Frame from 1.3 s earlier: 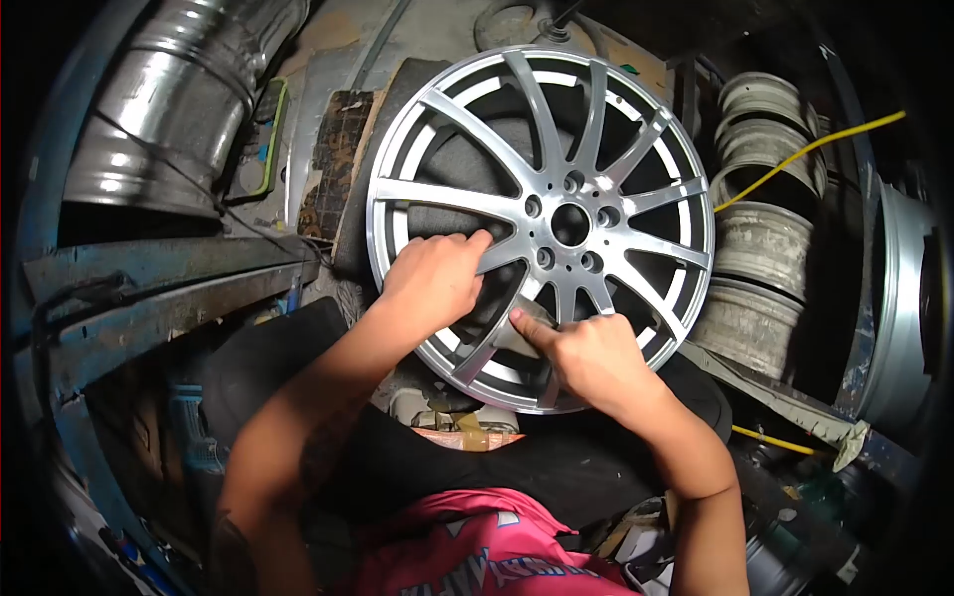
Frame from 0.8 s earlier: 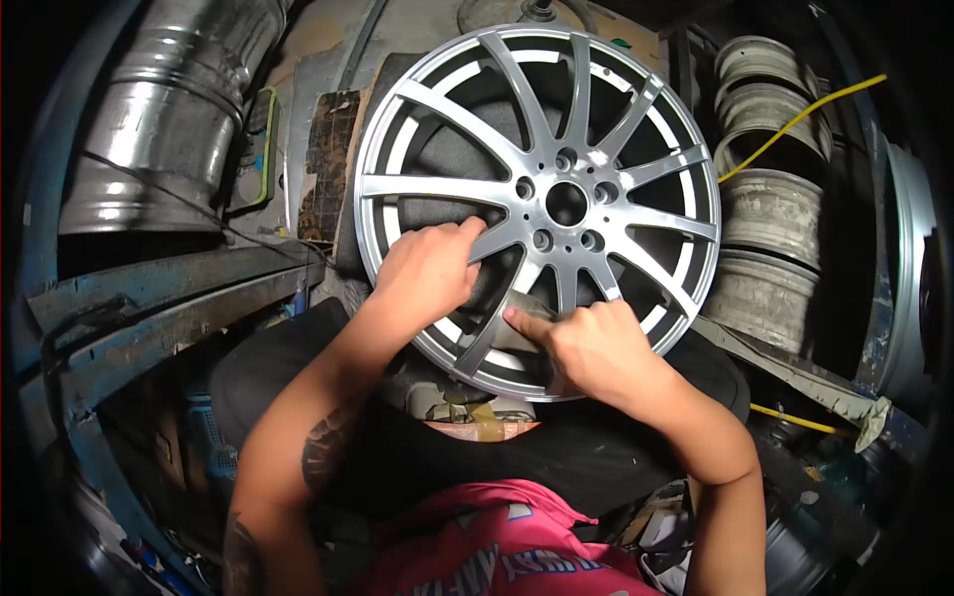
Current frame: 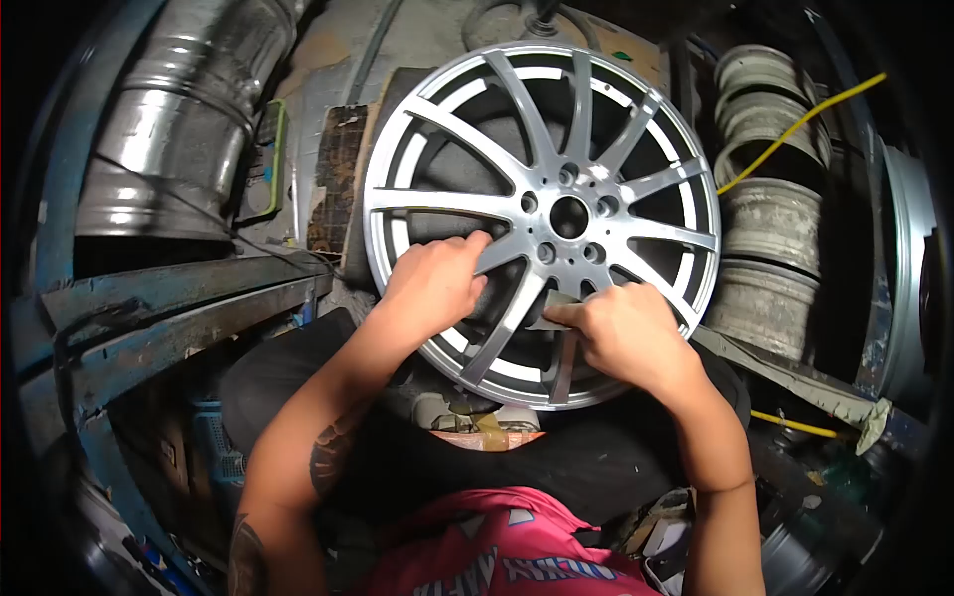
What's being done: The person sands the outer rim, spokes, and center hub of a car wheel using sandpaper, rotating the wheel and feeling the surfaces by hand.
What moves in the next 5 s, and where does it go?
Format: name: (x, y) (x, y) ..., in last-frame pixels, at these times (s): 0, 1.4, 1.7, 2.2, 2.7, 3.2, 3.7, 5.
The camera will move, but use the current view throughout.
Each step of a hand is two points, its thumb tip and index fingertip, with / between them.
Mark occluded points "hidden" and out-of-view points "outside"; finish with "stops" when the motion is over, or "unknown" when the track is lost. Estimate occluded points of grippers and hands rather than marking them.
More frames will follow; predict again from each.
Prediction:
silver multi-spoke alloy wheel: (549, 222) (577, 230) (563, 225) (551, 223) (548, 224) (545, 230) (564, 225) (581, 223)
gray sandpaper piece: (549, 311) (688, 203) (708, 189) (634, 184) (587, 255) (562, 285) (622, 258) (653, 241)
left hand: (478, 280)/(483, 241) (453, 223)/(466, 186) (456, 242)/(462, 203) (500, 312)/(460, 231) (497, 304)/(475, 231) (457, 351)/(488, 237) (447, 368)/(491, 252) (517, 342)/(531, 278)
right hand: (593, 326)/(542, 294) (686, 200)/(660, 226) (702, 185)/(678, 198) (626, 196)/(629, 200) (589, 270)/(579, 250) (575, 292)/(561, 264) (633, 267)/(625, 213) (671, 256)/(656, 241)

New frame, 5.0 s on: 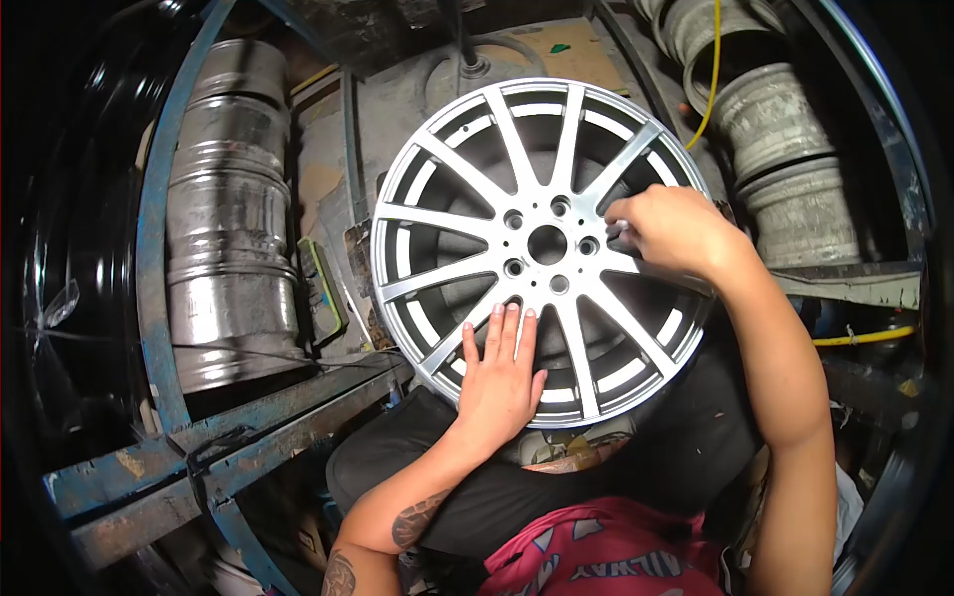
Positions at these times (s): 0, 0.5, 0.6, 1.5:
left hand: (541, 372)/(527, 315) (540, 383)/(549, 358) (516, 363)/(519, 331) (537, 376)/(514, 332)
right hand: (639, 235)/(622, 228) (645, 235)/(660, 231) (652, 248)/(663, 242) (634, 204)/(633, 195)

